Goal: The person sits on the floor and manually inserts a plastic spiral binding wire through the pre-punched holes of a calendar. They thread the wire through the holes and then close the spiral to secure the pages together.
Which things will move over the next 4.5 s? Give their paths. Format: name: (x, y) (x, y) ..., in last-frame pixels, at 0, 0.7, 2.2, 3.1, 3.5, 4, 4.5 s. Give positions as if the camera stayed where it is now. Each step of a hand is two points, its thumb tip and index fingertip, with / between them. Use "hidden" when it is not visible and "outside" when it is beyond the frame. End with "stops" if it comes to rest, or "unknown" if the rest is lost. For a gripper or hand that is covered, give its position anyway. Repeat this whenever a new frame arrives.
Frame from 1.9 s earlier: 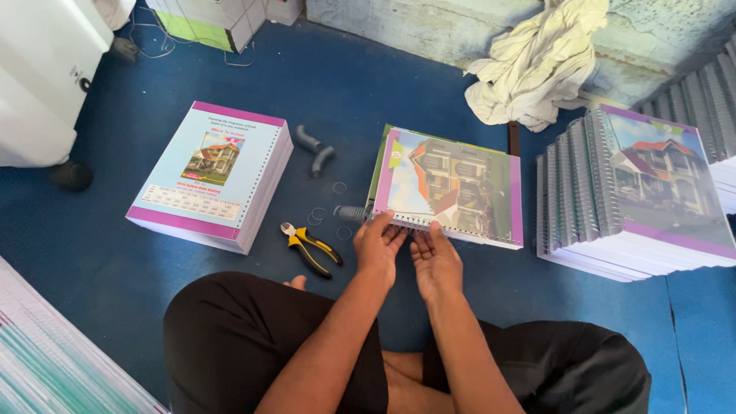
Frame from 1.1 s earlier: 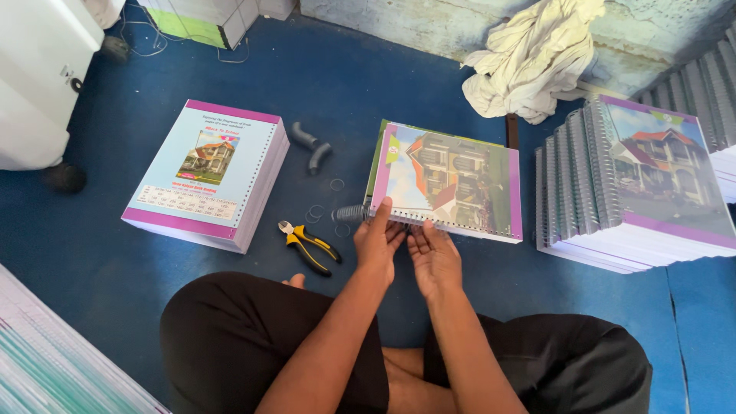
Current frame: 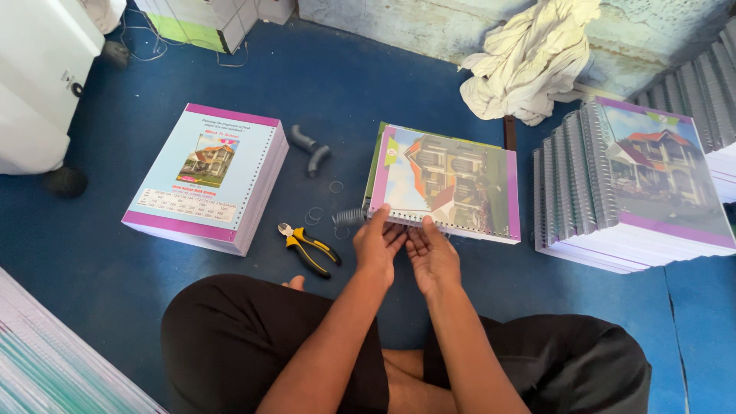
right hand: (427, 220)/(424, 222) (429, 223)/(428, 220) (451, 215)/(433, 226) (451, 218)/(432, 229) (438, 224)/(438, 215) (437, 218)/(429, 227) (426, 227)/(429, 216)

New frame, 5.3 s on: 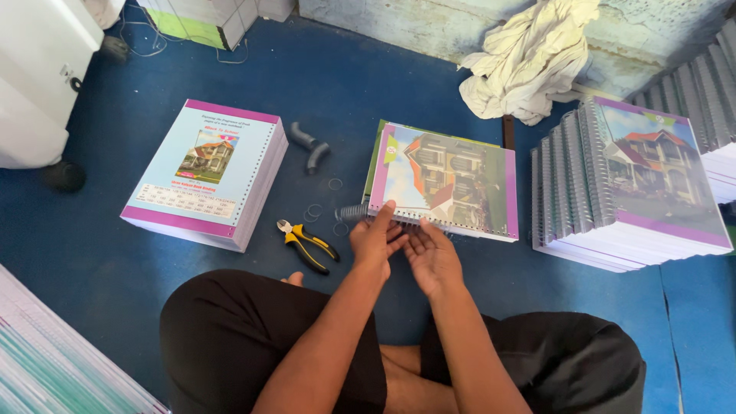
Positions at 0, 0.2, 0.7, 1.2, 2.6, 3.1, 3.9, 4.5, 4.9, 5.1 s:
left hand: (391, 204)/(389, 214) (388, 202)/(391, 211) (387, 214)/(383, 211) (386, 201)/(389, 210) (391, 215)/(393, 214) (384, 203)/(387, 215) (389, 210)/(391, 215) (401, 215)/(400, 211) (404, 210)/(403, 221) (401, 208)/(403, 219)
right hand: (426, 222)/(422, 218) (425, 222)/(427, 217) (427, 215)/(421, 224) (429, 223)/(429, 220) (434, 214)/(423, 228) (455, 221)/(438, 220) (458, 217)/(439, 221) (453, 217)/(436, 224) (441, 219)/(429, 218) (428, 226)/(432, 218)

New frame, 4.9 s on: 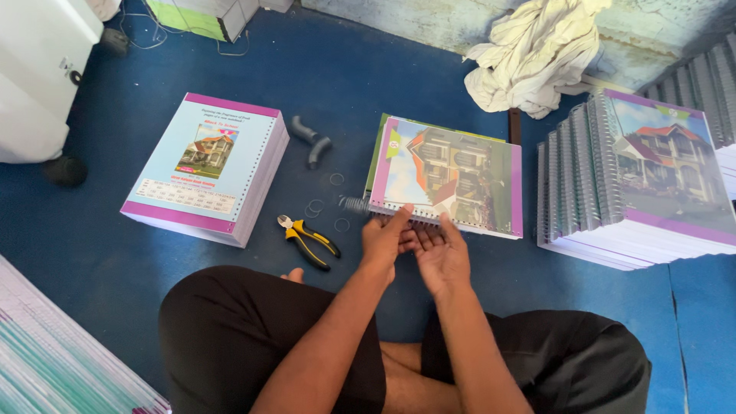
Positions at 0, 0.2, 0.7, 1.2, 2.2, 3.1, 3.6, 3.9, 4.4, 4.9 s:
left hand: (407, 207)/(406, 218) (404, 205)/(406, 216) (391, 208)/(392, 206) (387, 203)/(392, 208) (390, 200)/(395, 205) (389, 203)/(394, 208) (385, 197)/(388, 215) (389, 199)/(397, 204) (394, 212)/(395, 210) (390, 200)/(396, 209)
right hand: (445, 216)/(432, 215) (431, 223)/(435, 215) (441, 212)/(429, 222) (434, 222)/(437, 215) (439, 219)/(439, 219) (445, 215)/(437, 218) (468, 221)/(452, 220) (467, 216)/(449, 222) (468, 213)/(446, 225) (443, 220)/(442, 215)

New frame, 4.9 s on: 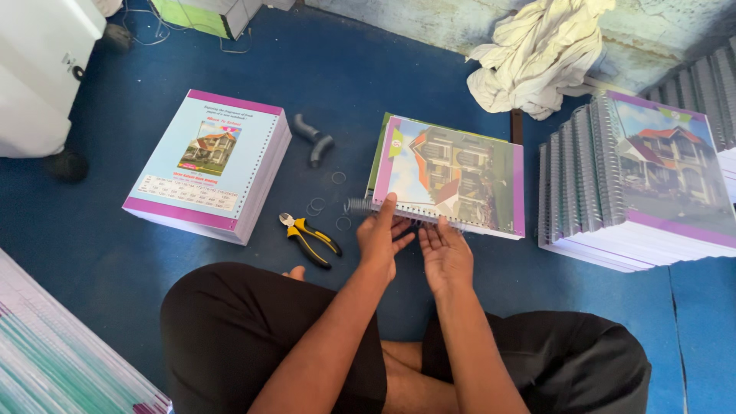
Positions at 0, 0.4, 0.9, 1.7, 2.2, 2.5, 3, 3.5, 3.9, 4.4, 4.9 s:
left hand: (391, 199)/(397, 209) (391, 207)/(393, 207) (390, 198)/(394, 207) (389, 196)/(387, 215) (414, 216)/(411, 214) (414, 209)/(409, 218) (399, 209)/(402, 207) (402, 202)/(397, 215) (395, 204)/(397, 207) (390, 197)/(388, 213) (395, 207)/(394, 205)
right hand: (444, 221)/(443, 216) (450, 209)/(435, 221) (429, 216)/(429, 211) (434, 221)/(437, 214) (438, 209)/(434, 216) (442, 216)/(438, 219) (444, 213)/(440, 219) (440, 217)/(440, 212) (435, 215)/(436, 213) (439, 213)/(434, 214) (440, 210)/(432, 218)

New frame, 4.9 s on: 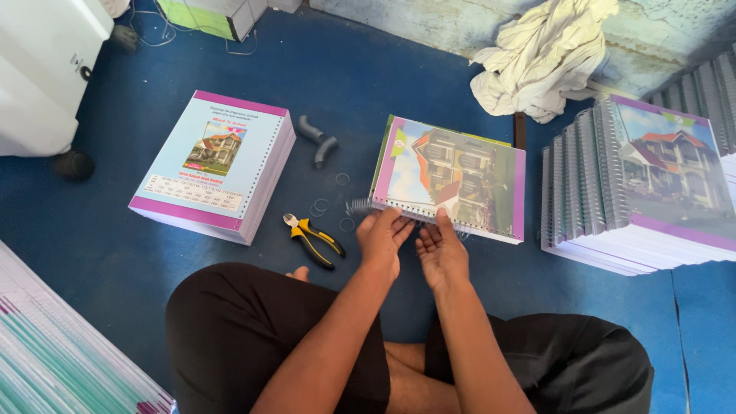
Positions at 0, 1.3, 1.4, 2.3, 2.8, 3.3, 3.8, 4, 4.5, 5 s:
left hand: (397, 208)/(396, 206) (392, 205)/(392, 209) (393, 201)/(389, 211) (395, 198)/(395, 211) (398, 205)/(397, 206) (401, 198)/(402, 211) (396, 206)/(396, 205) (397, 199)/(396, 210) (397, 197)/(411, 214) (396, 207)/(396, 214)
right hand: (442, 212)/(434, 219) (476, 219)/(452, 223) (475, 222)/(453, 222) (452, 221)/(448, 217) (445, 214)/(440, 223) (434, 220)/(435, 216) (440, 213)/(430, 223) (443, 216)/(436, 218) (442, 219)/(439, 216) (443, 222)/(444, 216)

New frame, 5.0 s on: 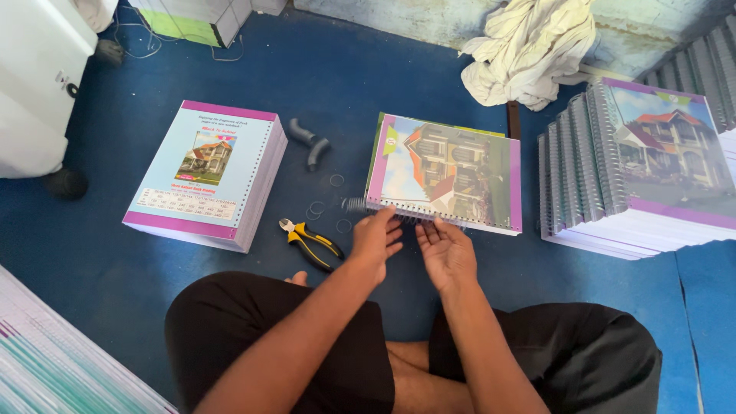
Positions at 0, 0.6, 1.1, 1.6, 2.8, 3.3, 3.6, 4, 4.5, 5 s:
left hand: (391, 207)/(392, 213) (388, 208)/(388, 208) (388, 198)/(389, 209) (388, 207)/(378, 206) (390, 198)/(383, 213) (397, 206)/(392, 209) (393, 198)/(390, 211) (390, 200)/(391, 205) stops
right hand: (439, 219)/(440, 213) (449, 211)/(438, 221) (439, 216)/(439, 214) (446, 212)/(440, 221) (444, 218)/(441, 218) (451, 211)/(439, 223) (473, 220)/(458, 219) (474, 215)/(453, 223) (454, 216)/(444, 215) (444, 212)/(434, 221)

